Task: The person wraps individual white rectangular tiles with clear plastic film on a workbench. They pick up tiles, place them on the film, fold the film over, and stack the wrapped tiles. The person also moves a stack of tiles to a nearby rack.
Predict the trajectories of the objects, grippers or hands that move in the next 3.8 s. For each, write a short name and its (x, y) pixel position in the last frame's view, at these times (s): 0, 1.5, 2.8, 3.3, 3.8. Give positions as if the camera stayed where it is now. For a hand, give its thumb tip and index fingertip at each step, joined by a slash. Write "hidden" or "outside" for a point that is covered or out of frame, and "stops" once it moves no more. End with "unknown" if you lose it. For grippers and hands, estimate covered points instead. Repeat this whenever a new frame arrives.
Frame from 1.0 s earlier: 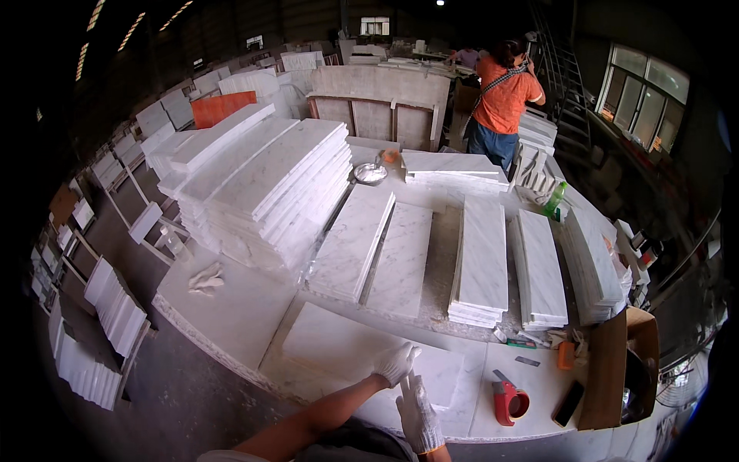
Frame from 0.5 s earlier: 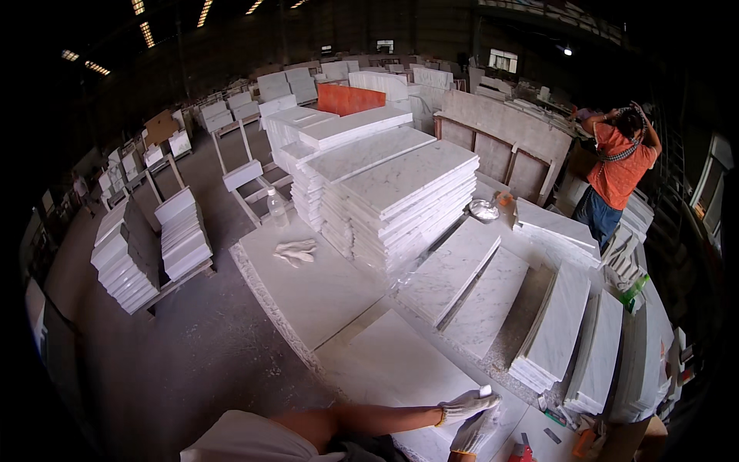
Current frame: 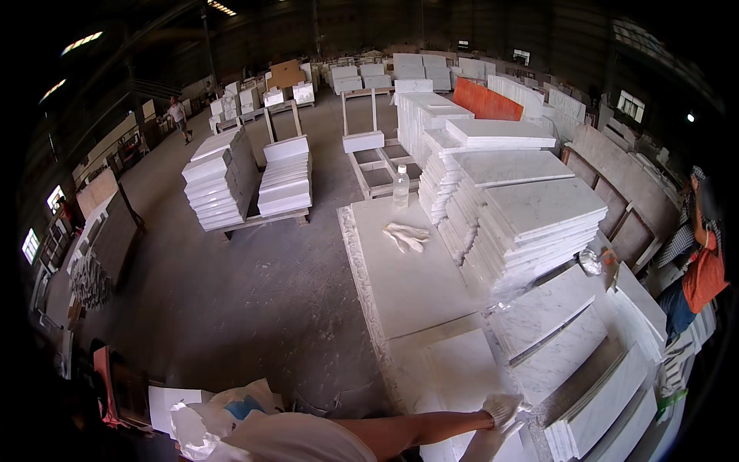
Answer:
white knit work glove: (490, 440) (484, 410) stops
white knit work glove: (502, 409) (469, 452) (501, 440) stops
black waist bag with strap: hidden hidden outside (389, 440) (362, 406)
left hand: (523, 408)/(519, 404) (500, 444)/(509, 445) (372, 459)/(387, 457) (360, 418)/(375, 420) (347, 369)/(364, 382)
right hand: (478, 460)/(485, 444) (539, 438)/(528, 440) outside outside (339, 424)/(335, 432)

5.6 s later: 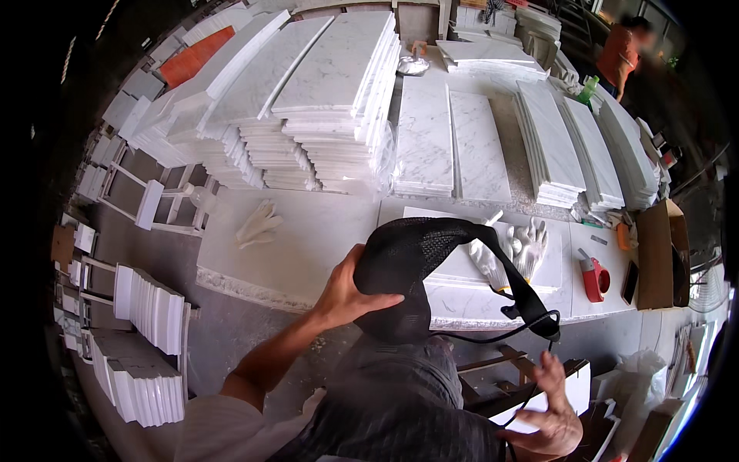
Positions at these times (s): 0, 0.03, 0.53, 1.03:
black waist bag with strap: (398, 277) (393, 280) (355, 263) (371, 240)
left hand: (403, 300)/(384, 255) (397, 298)/(375, 254) (355, 280)/(331, 243) (366, 272)/(349, 213)
right hand: (506, 431)/(524, 404) (487, 451)/(479, 436) (619, 458)/(639, 445) outside

